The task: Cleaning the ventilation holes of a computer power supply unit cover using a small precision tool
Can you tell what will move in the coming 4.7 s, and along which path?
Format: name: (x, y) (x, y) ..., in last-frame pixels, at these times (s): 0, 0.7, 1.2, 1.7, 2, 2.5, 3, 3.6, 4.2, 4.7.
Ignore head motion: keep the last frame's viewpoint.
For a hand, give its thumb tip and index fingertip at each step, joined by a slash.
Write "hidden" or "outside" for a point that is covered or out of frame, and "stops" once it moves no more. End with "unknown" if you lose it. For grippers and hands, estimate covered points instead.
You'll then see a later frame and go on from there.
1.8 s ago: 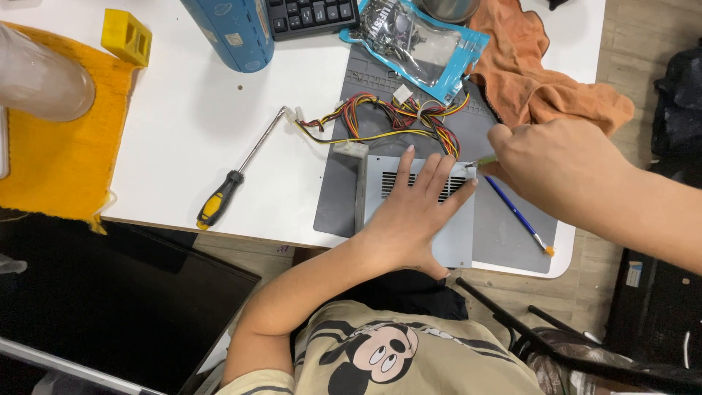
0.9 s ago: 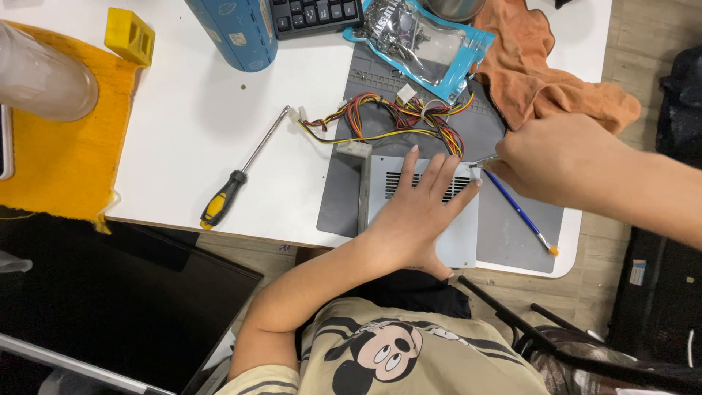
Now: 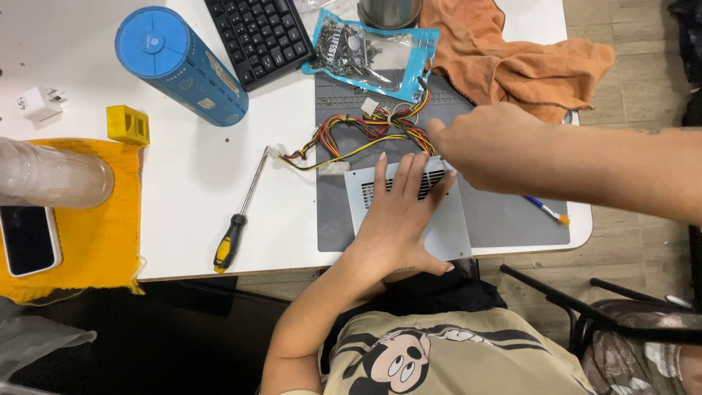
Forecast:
right hand: (466, 154)/(469, 150) (491, 160)/(484, 153) (474, 155)/(490, 141) (458, 149)/(493, 150) (491, 155)/(472, 160) (470, 165)/(481, 146) (476, 147)/(490, 156) (463, 153)/(492, 157) (485, 153)/(480, 175) (488, 151)/(481, 162)

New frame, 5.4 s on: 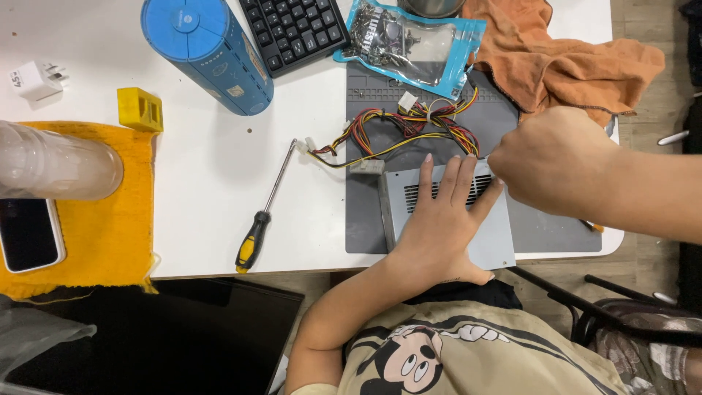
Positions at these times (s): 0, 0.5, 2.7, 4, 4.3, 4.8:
green precision screwdriver: hidden (502, 159) (567, 225) (569, 226) (568, 231) (556, 221)
left hand: (487, 282)/(499, 180) (488, 287)/(494, 183) (355, 156)/(350, 173) (396, 178)/(402, 168) (399, 177)/(401, 165) (393, 175)/(399, 171)
right hand: (534, 167)/(544, 186) (552, 170)/(554, 180) (573, 221)/(548, 219) (576, 224)/(553, 219) (574, 228)/(552, 223) (563, 223)/(548, 213)

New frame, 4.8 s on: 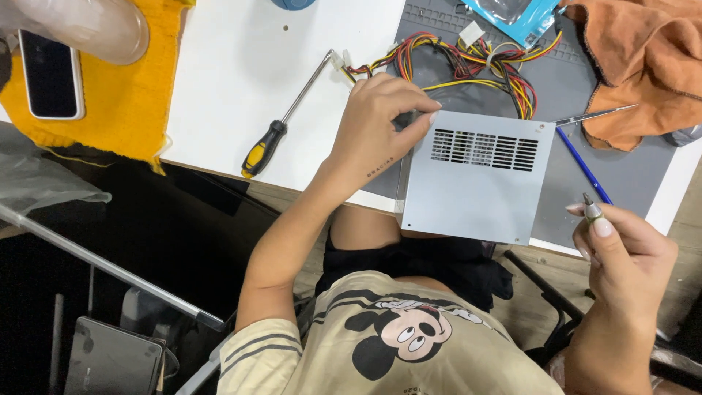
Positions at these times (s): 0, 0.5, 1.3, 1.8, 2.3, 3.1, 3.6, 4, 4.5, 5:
green precision screwdriver: (593, 215) (534, 146) (524, 105) (508, 114) (502, 117) (501, 120) (489, 119) (481, 93) (488, 97) (488, 97)
right hand: (602, 220)/(587, 205) (518, 154)/(541, 142) (518, 89)/(527, 101) (490, 106)/(507, 105) (482, 116)/(496, 113) (477, 117)/(495, 108) (467, 114)/(476, 109) (455, 97)/(466, 96) (453, 114)/(469, 95) (452, 105)/(467, 94)

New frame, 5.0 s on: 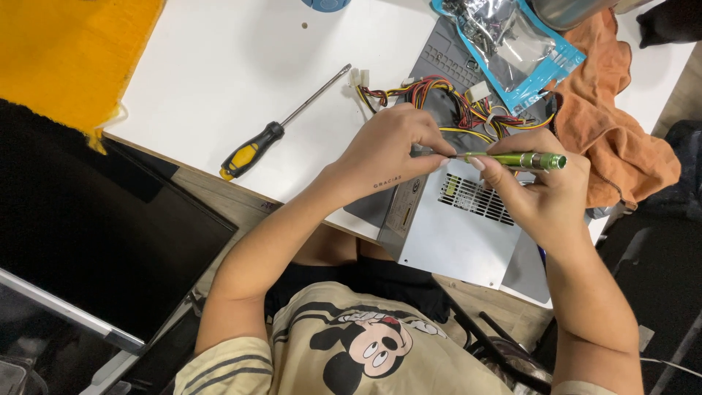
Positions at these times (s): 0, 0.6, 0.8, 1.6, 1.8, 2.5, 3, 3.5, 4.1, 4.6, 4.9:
green precision screwdriver: (516, 160) (516, 156) (518, 154) (506, 152) (507, 151) (513, 153) (515, 150) (519, 148) (500, 142) (500, 153) (502, 153)
left hand: (445, 160)/(453, 156) (441, 158)/(459, 159) (443, 159)/(459, 156) (457, 164)/(475, 151) (462, 161)/(469, 149) (472, 158)/(476, 144) (470, 159)/(475, 151) (465, 159)/(473, 146) (457, 151)/(457, 144) (460, 156)/(465, 150) (473, 166)/(484, 148)
right hand: (480, 158)/(495, 151) (475, 160)/(492, 150) (478, 156)/(493, 149) (465, 154)/(495, 156) (463, 154)/(501, 156) (477, 159)/(515, 143) (482, 155)/(519, 141) (484, 146)/(520, 146) (479, 163)/(501, 130) (477, 157)/(507, 134) (471, 163)/(499, 153)

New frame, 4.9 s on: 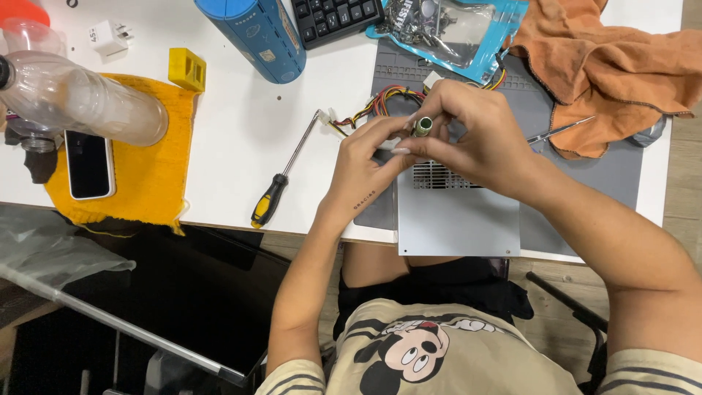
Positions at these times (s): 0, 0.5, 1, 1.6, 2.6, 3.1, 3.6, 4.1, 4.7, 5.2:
green precision screwdriver: (421, 128) (420, 128) (416, 126) (410, 128) hidden hidden (434, 143) (430, 145) (465, 156) (501, 167)
left hand: (417, 148)/(421, 129) (417, 154)/(414, 130) (414, 145)/(411, 130) (408, 142)/(404, 131) (412, 148)/(408, 139) (404, 168)/(399, 140) (395, 166)/(393, 141) (403, 168)/(393, 141) (409, 171)/(399, 141) (393, 79)/(390, 70)
right hand: (400, 147)/(417, 130) (403, 143)/(416, 123) (399, 142)/(407, 121) (396, 141)/(414, 123) (437, 132)/(434, 138) (439, 136)/(454, 149) (462, 134)/(473, 138) (458, 136)/(465, 145) (455, 146)/(464, 154) (484, 165)/(493, 173)

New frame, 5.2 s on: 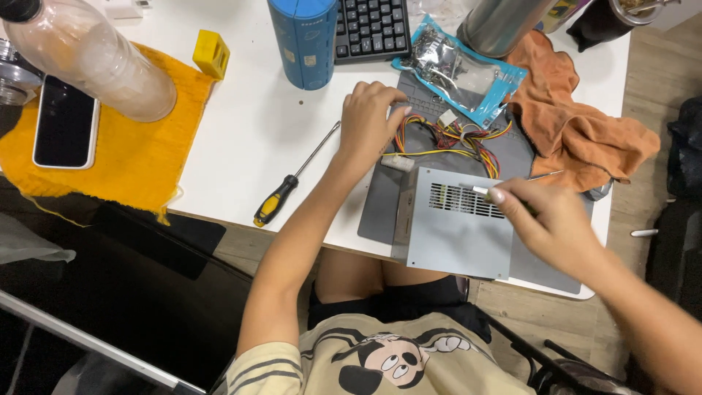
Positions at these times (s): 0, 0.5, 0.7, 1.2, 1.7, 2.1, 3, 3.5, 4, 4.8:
green precision screwdriver: (507, 199) (499, 229) (509, 229) (487, 271) (459, 285) (471, 284) (464, 275) (459, 271) (464, 271) (448, 271)
left hand: (412, 109)/(409, 101) (406, 101)/(402, 100) (401, 99)/(397, 100) (435, 256)/(435, 250) (421, 277)/(420, 276) (421, 277)/(421, 278) (417, 264)/(419, 260) (420, 267)/(417, 260) (416, 263)/(413, 258) (423, 261)/(415, 247)
right hand: (494, 195)/(497, 204) (512, 228)/(489, 235) (519, 228)/(496, 236) (486, 277)/(478, 258) (460, 294)/(454, 273) (462, 296)/(463, 271) (447, 279)/(450, 266) (438, 272)/(448, 263) (434, 273)/(451, 271) (438, 275)/(439, 267)

